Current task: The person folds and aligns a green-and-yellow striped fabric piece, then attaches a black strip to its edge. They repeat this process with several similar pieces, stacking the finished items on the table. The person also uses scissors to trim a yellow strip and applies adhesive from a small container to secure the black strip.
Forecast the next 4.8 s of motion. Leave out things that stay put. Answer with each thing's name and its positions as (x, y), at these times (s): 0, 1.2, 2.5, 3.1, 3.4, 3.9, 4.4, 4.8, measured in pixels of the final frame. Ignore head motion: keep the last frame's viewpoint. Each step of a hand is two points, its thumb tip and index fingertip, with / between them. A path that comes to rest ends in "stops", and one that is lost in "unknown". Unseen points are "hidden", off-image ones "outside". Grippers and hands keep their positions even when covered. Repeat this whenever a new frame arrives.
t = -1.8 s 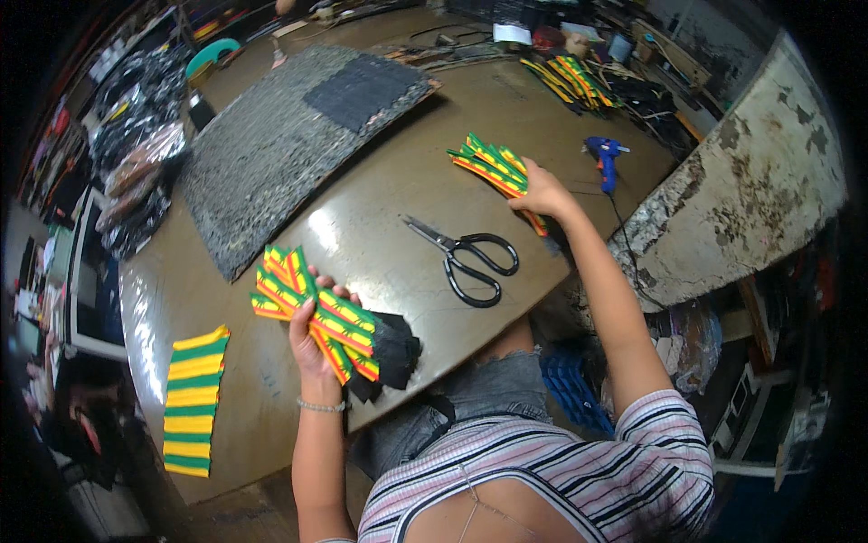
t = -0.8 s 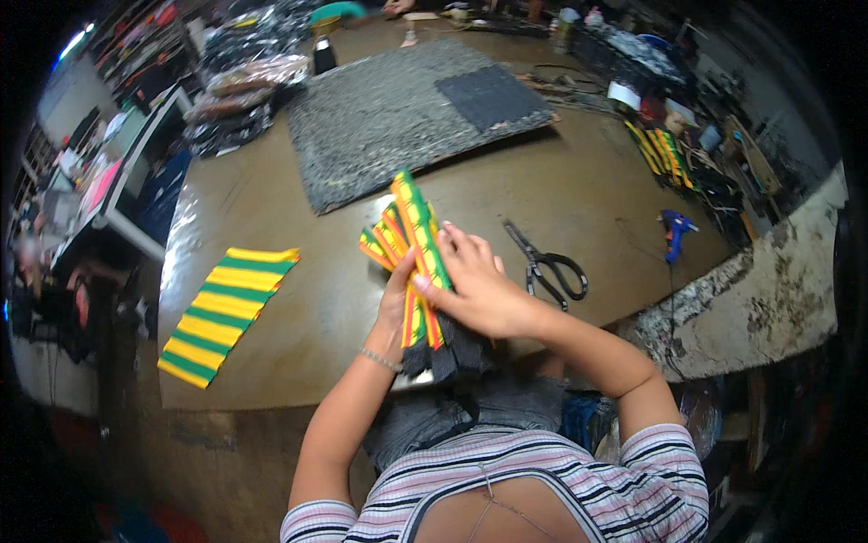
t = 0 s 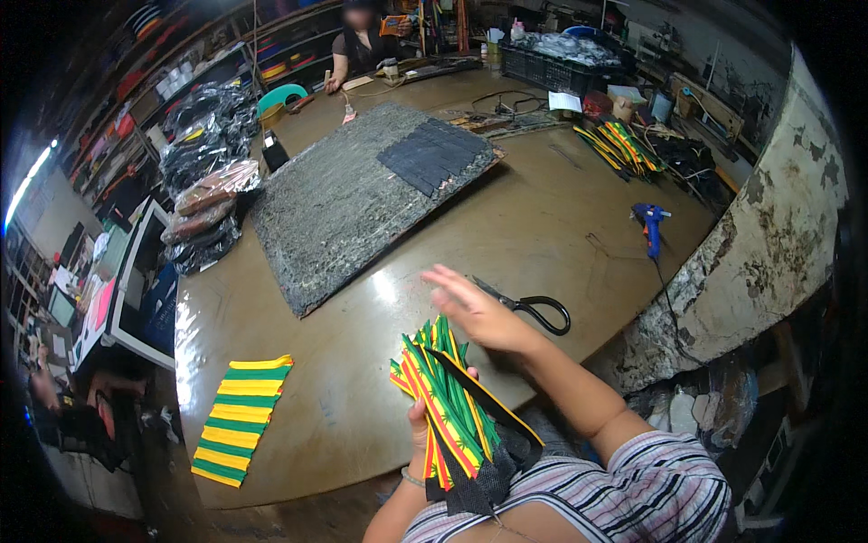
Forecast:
large bundle of green-yellow-red straps with black ends: (450, 428) (543, 166) (590, 158) stops
small bundle of green-yellow-red straps with black ends: (477, 407) (553, 162) (591, 153) stops
green-and-yellow striped fabric piece: (240, 417) (240, 417) (240, 417) (287, 416) (335, 394) (345, 439) (418, 378) (451, 312)
black scissors: (526, 307) (526, 307) (526, 307) (513, 309) (553, 284) stops
left hand: (410, 401)/(450, 364) (535, 182)/(536, 189) (311, 422)/(297, 408) (332, 411)/(293, 405) (384, 403)/(359, 374) (443, 468)/(444, 436) (370, 366)/(370, 320) (410, 403)/(414, 385)
right hand: (434, 306)/(427, 273) (534, 177)/(541, 142) (446, 540)/(475, 464) (521, 333)/(522, 302) (496, 314)/(479, 299) (480, 451)/(459, 450) (478, 310)/(446, 271) (413, 320)/(393, 286)

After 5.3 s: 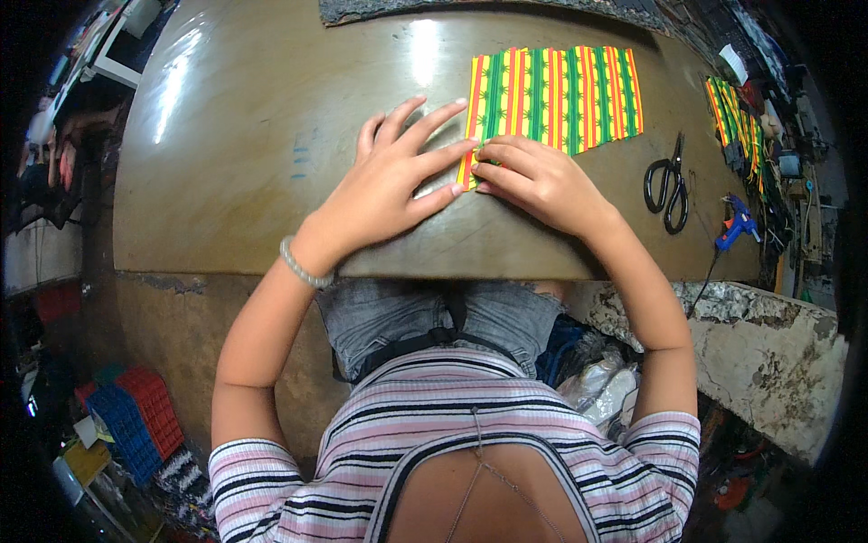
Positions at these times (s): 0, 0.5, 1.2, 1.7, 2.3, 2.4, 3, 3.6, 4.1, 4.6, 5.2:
green-and-yellow striped fabric piece: (553, 105) (551, 103) (538, 173) (537, 170) (537, 159) (537, 159) (537, 163) (534, 168) (540, 153) (540, 144) (553, 142)
narrow yellow strip: hidden hidden hidden hidden hidden hidden hidden hidden hidden (440, 166) (420, 182)
left hand: (452, 185)/(469, 145) (460, 193)/(479, 135) (439, 303)/(455, 264) (444, 278)/(452, 249) (446, 258)/(448, 242) (445, 262)/(450, 246) (465, 275)/(473, 240) (429, 293)/(450, 268) (438, 257)/(447, 237) (433, 230)/(430, 218) (374, 232)/(383, 215)
right hand: (490, 189)/(485, 168) (494, 190)/(492, 167) (481, 286)/(468, 252) (481, 280)/(475, 242) (494, 262)/(497, 208) (498, 274)/(498, 222) (485, 282)/(491, 239) (472, 279)/(476, 238) (460, 255)/(453, 222) (464, 214)/(459, 202) (496, 165)/(489, 166)

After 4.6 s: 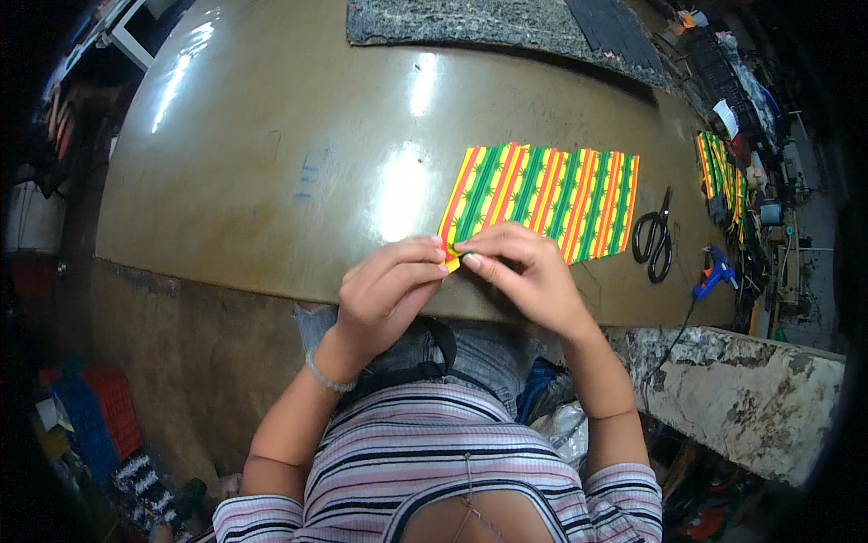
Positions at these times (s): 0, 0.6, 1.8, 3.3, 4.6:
black scissors: (655, 236) (655, 236) (655, 236) (655, 236) (664, 254)
narrow yellow strip: (450, 217) (429, 231) outside (460, 12) (453, 54)
red adhesive tin: hidden hidden (794, 183) (748, 136) (683, 169)
round tin lid: hidden hidden (799, 182) (751, 138) (695, 160)
left hand: (438, 278)/(439, 268) (378, 274)/(390, 259) outside (414, 46)/(412, 57) (400, 109)/(445, 78)
right hand: (469, 265)/(464, 252) (503, 221)/(495, 220) (503, 260)/(517, 208) (740, 144)/(763, 138) (642, 261)/(657, 249)

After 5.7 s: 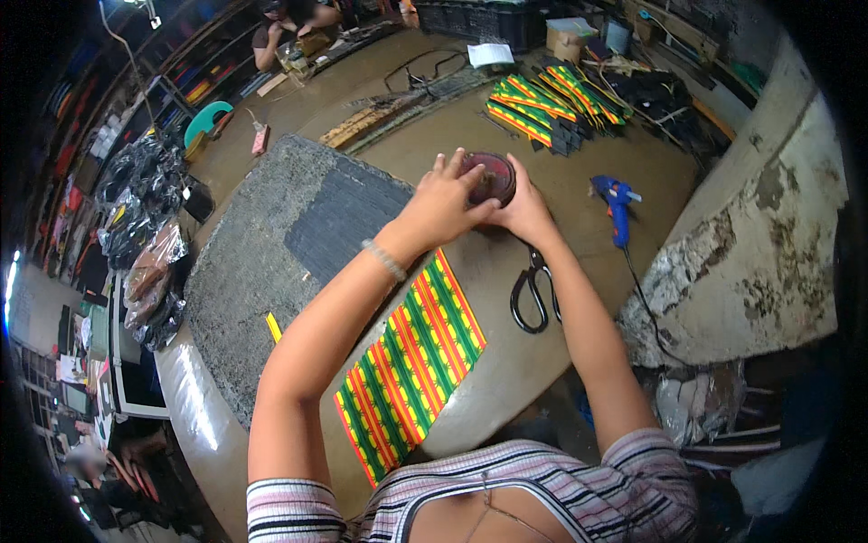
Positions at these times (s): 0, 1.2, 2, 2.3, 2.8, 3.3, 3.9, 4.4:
round tin lid: (486, 178) (455, 141) (381, 174) (386, 157) (291, 235) (398, 246) (492, 168) (477, 178)
left hand: (491, 205)/(479, 164) (449, 136)/(468, 120) (389, 162)/(380, 165) (364, 158)/(360, 145) (260, 234)/(280, 216) (365, 240)/(395, 207) (523, 183)/(496, 151) (447, 203)/(435, 172)
right hand: (473, 217)/(514, 155) (467, 222)/(494, 159) (471, 191)/(483, 198) (465, 180)/(467, 180) (462, 183)/(462, 176) (531, 122)/(487, 152) (583, 260)/(568, 254) (590, 254)/(586, 237)

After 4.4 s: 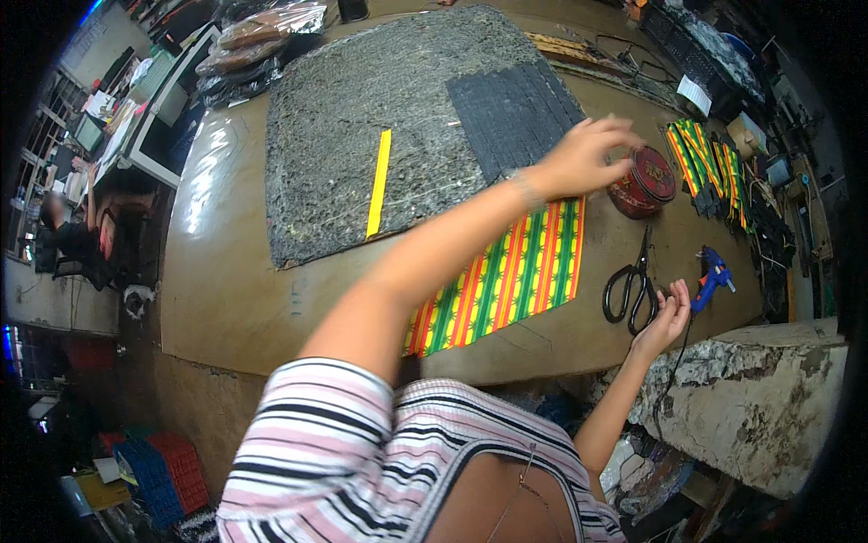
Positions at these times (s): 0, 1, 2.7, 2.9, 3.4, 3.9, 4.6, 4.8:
round tin lid: (654, 174) (654, 174) (654, 174) (654, 174) (654, 174) (655, 184) (600, 109) (599, 123)
left hand: (631, 170)/(635, 140) (387, 240)/(387, 182) unknown
right hand: (674, 296)/(679, 282) (419, 208)/(399, 198) (411, 206)/(395, 180) (408, 234)/(394, 205) (696, 216)/(730, 207) (629, 199)/(697, 193) (625, 205)/(693, 182) (627, 214)/(677, 176)

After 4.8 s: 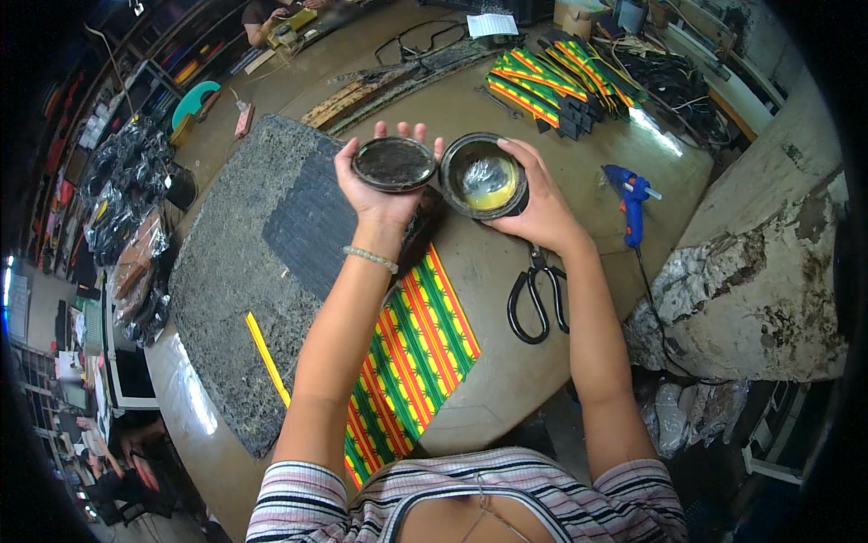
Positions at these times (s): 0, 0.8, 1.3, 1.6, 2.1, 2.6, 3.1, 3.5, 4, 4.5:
round tin lid: (393, 163) (371, 189) (309, 227) (323, 223) (489, 160) (466, 177) stops
left hand: (351, 143)/(379, 127) (327, 167)/(355, 149) (263, 208)/(284, 181) (269, 191)/(303, 195) (527, 184)/(508, 139) (519, 147)/(505, 119) (221, 398)/(223, 389) (276, 409)/(272, 398) stops
right hand: (488, 221)/(503, 142) (488, 239)/(479, 200) (520, 222)/(492, 193) (546, 149)/(502, 100) unknown

